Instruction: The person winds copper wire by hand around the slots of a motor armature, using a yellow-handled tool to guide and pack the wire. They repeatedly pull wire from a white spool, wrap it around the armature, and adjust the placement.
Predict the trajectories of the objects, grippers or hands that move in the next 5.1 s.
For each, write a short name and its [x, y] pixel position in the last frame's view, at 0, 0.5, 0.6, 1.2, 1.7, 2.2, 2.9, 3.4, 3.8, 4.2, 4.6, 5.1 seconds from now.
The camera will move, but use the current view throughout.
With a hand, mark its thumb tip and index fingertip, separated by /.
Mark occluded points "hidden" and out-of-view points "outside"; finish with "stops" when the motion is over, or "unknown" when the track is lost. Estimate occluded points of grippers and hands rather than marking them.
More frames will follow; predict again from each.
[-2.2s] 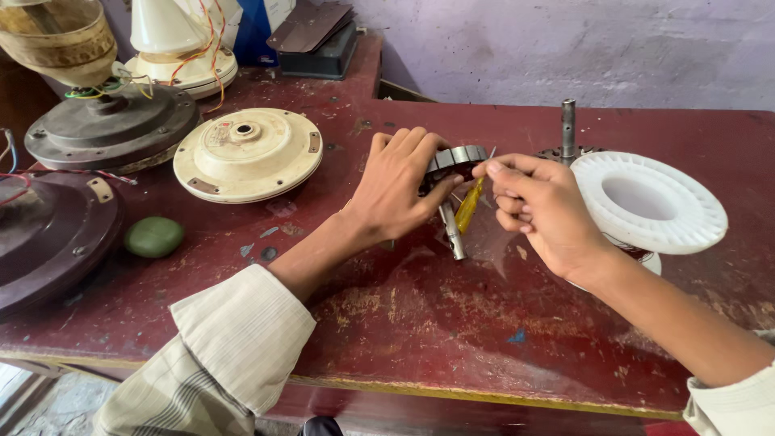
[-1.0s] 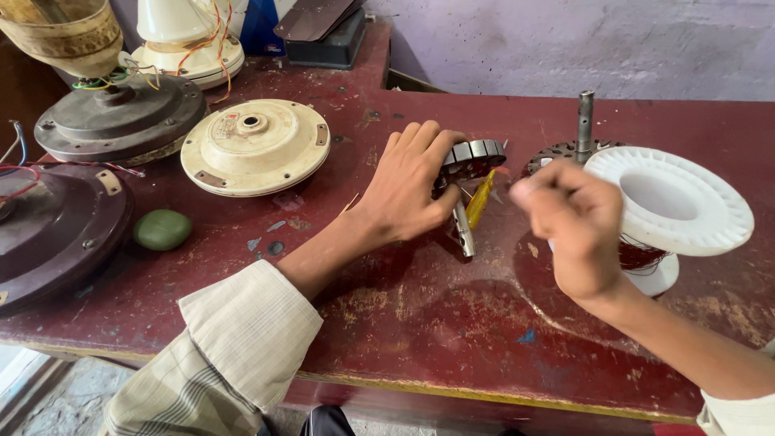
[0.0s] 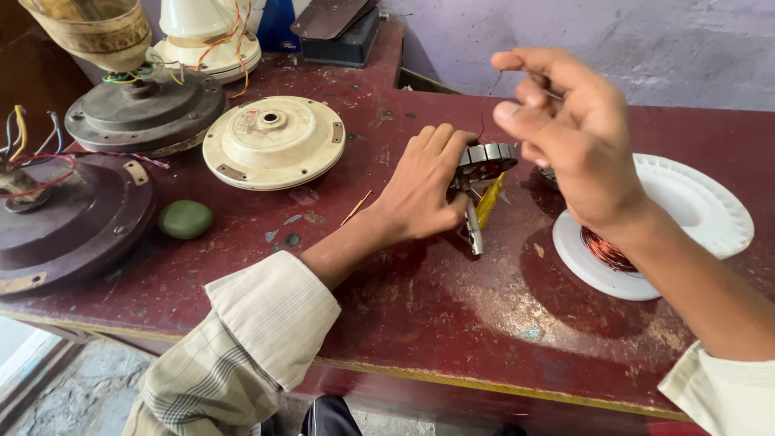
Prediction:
strand of copper wire: [492, 92] [512, 196] [528, 186] [583, 112] [503, 152] [665, 92] [576, 124] [504, 149] [514, 143] [499, 129] [469, 148] [484, 199]
left hand: [460, 195]/[472, 140] [458, 191]/[473, 141] [458, 190]/[470, 145] [483, 171]/[468, 150] [482, 170]/[463, 152] [478, 173]/[459, 156] [481, 176]/[463, 151] [475, 176]/[464, 153] [478, 175]/[463, 154] [480, 173]/[473, 143] [477, 175]/[468, 146] [481, 181]/[468, 146]
right hand: [512, 119]/[504, 76] [585, 270]/[589, 283] [633, 229]/[644, 232] [667, 90]/[657, 67] [517, 149]/[516, 147] [702, 86]/[695, 83] [543, 159]/[517, 102] [507, 160]/[510, 141] [526, 139]/[522, 130] [518, 128]/[516, 122] [484, 150]/[464, 137] [492, 220]/[471, 218]

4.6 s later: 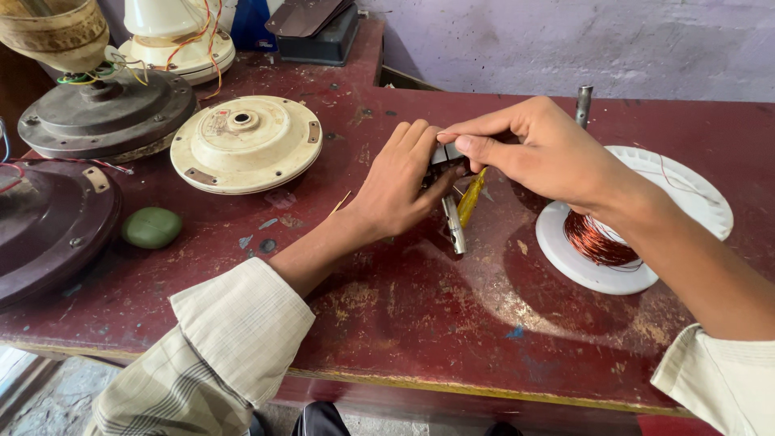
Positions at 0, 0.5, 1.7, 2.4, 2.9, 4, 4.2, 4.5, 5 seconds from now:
slotted metal armature with copper windings: [446, 160] [453, 158] [454, 159] [452, 158] [455, 156] [427, 164] [429, 164] [430, 163] [418, 170]
white spool of copper wire: [624, 228] [624, 228] [624, 228] [624, 228] [624, 228] [624, 228] [624, 228] [624, 228] [610, 213]
strand of copper wire: [446, 145] [463, 198] [494, 101] [450, 246] [489, 250] [457, 190] [457, 190] [478, 196] [515, 207]
left hand: [456, 173]/[446, 143] [460, 179]/[446, 143] [452, 186]/[452, 138] [440, 183]/[439, 136] [461, 160]/[448, 139] [425, 183]/[433, 148] [421, 184]/[423, 148] [416, 181]/[409, 148] [484, 247]/[517, 204]
right hand: [461, 147]/[441, 135] [471, 219]/[450, 218] [549, 63]/[525, 75] [473, 293]/[442, 300] [542, 327]/[529, 330] [489, 155]/[461, 136] [483, 164]/[473, 148] [505, 203]/[494, 88] [552, 164]/[553, 148]

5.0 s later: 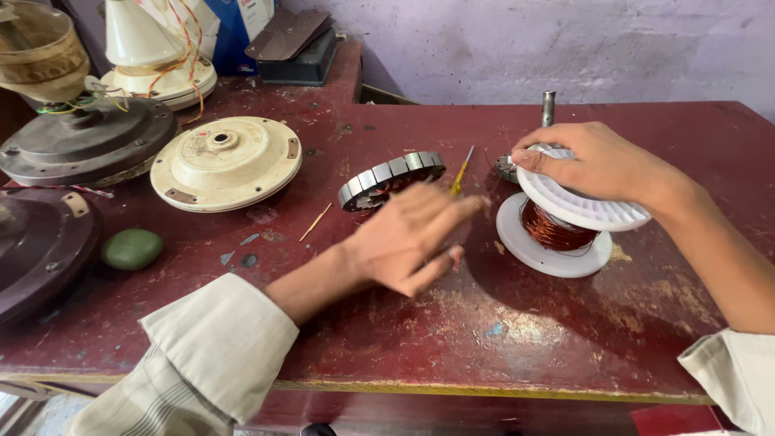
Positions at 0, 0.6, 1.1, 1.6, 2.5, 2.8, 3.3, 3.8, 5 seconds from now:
slotted metal armature with copper windings: [390, 178] [390, 178] [390, 178] [390, 178] [381, 186] [358, 209] [370, 189] [410, 172] [418, 161]
white spool of copper wire: [569, 208] [649, 200] [655, 198] [634, 204] [706, 202] [700, 205] [691, 204] [656, 205] [656, 205]
slotted armature with white insulation inserts: [511, 167] [551, 164] [537, 170] stops
strand of copper wire: [482, 208] [502, 255] [524, 235] [545, 267] [538, 209] [491, 206] [433, 202] [451, 230] [436, 179]
left hand: [453, 248]/[481, 204] [442, 262]/[423, 272] [458, 283]/[455, 253] [461, 284]/[445, 267] [387, 280]/[361, 300] [395, 282]/[379, 289] [421, 255]/[415, 253] [438, 249]/[441, 239] [425, 200]/[433, 166]
right hand: [516, 166]/[518, 151] [604, 143]/[624, 144] [611, 167]/[616, 150] [596, 144]/[571, 144] [684, 136]/[683, 136] [671, 141]/[686, 128] [659, 122]/[702, 56] [465, 244]/[463, 232] [451, 188]/[446, 189]

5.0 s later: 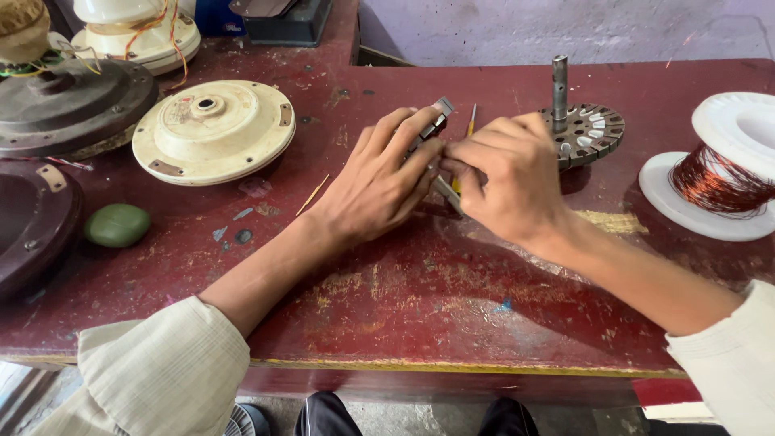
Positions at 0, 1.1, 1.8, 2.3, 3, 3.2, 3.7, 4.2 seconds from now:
slotted metal armature with copper windings: [424, 133] [418, 134] [419, 137] [416, 137] [416, 136] [409, 139] [420, 135] [420, 137]
strand of copper wire: [443, 153] [640, 118] [446, 166] [446, 165] [405, 102] [406, 133] [453, 207] [553, 186]
left hand: [432, 175]/[442, 137] [400, 165]/[441, 133] [398, 150]/[405, 118] [395, 146]/[400, 117] [403, 159]/[390, 117] [401, 160]/[388, 116] [392, 159]/[388, 129] [390, 160]/[387, 133]
right hand: [460, 162]/[454, 163] [634, 61]/[660, 28] [454, 182]/[452, 181] [474, 149]/[457, 158] [419, 84]/[396, 88] [413, 123]/[400, 144] [489, 240]/[496, 252] [515, 135]/[505, 123]

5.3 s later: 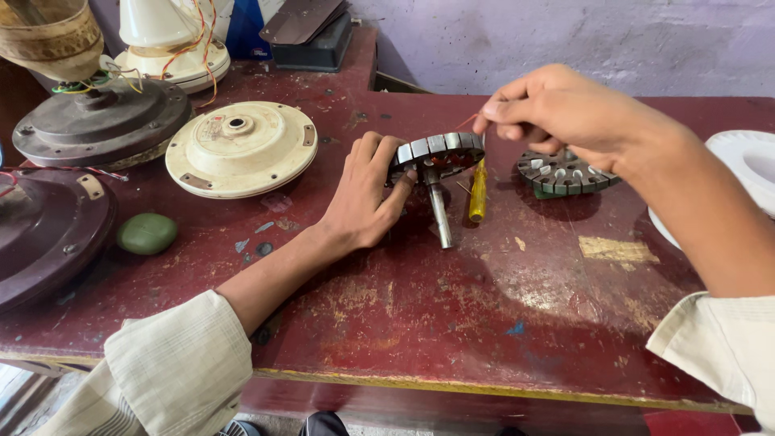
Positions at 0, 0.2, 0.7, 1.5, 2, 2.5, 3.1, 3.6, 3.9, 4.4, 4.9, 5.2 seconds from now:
strand of copper wire: [467, 121] [448, 117] [437, 165] [468, 62] [459, 165] [434, 166] [451, 199] [454, 183] [457, 173] [470, 155] [482, 137] [453, 138]
right hand: [492, 114]/[481, 133] [462, 106]/[447, 113] [463, 190]/[450, 193] [558, 32]/[536, 42] [559, 219]/[522, 210] [437, 173]/[448, 177] [473, 228]/[469, 246] [452, 157]/[428, 164] [523, 219]/[510, 237] [627, 60]/[624, 27] [497, 148]/[510, 141] [457, 119]/[445, 140]

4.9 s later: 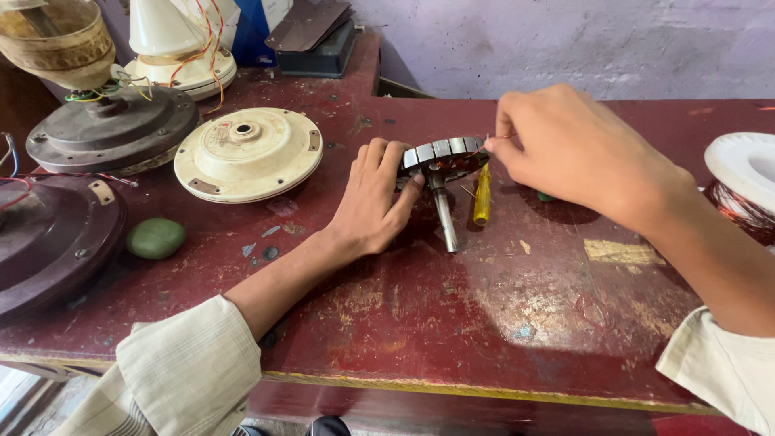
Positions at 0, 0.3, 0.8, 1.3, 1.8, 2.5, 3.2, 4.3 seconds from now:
strand of copper wire: [487, 140] [458, 141] [468, 117] [475, 155] [482, 197] [477, 164] [546, 256] [459, 248]
left hand: [416, 180]/[409, 155] [416, 179]/[409, 155] [417, 180]/[412, 155] [416, 179]/[408, 155] [417, 182]/[411, 159] [419, 182]/[411, 158] [411, 184]/[408, 157] [448, 257]/[465, 230]
right hand: [501, 151]/[514, 144] [462, 123]/[450, 143] [500, 84]/[482, 95] [594, 127]/[580, 131] [515, 285]/[521, 300] [481, 160]/[497, 130] [432, 196]/[427, 201] [481, 272]/[490, 290]

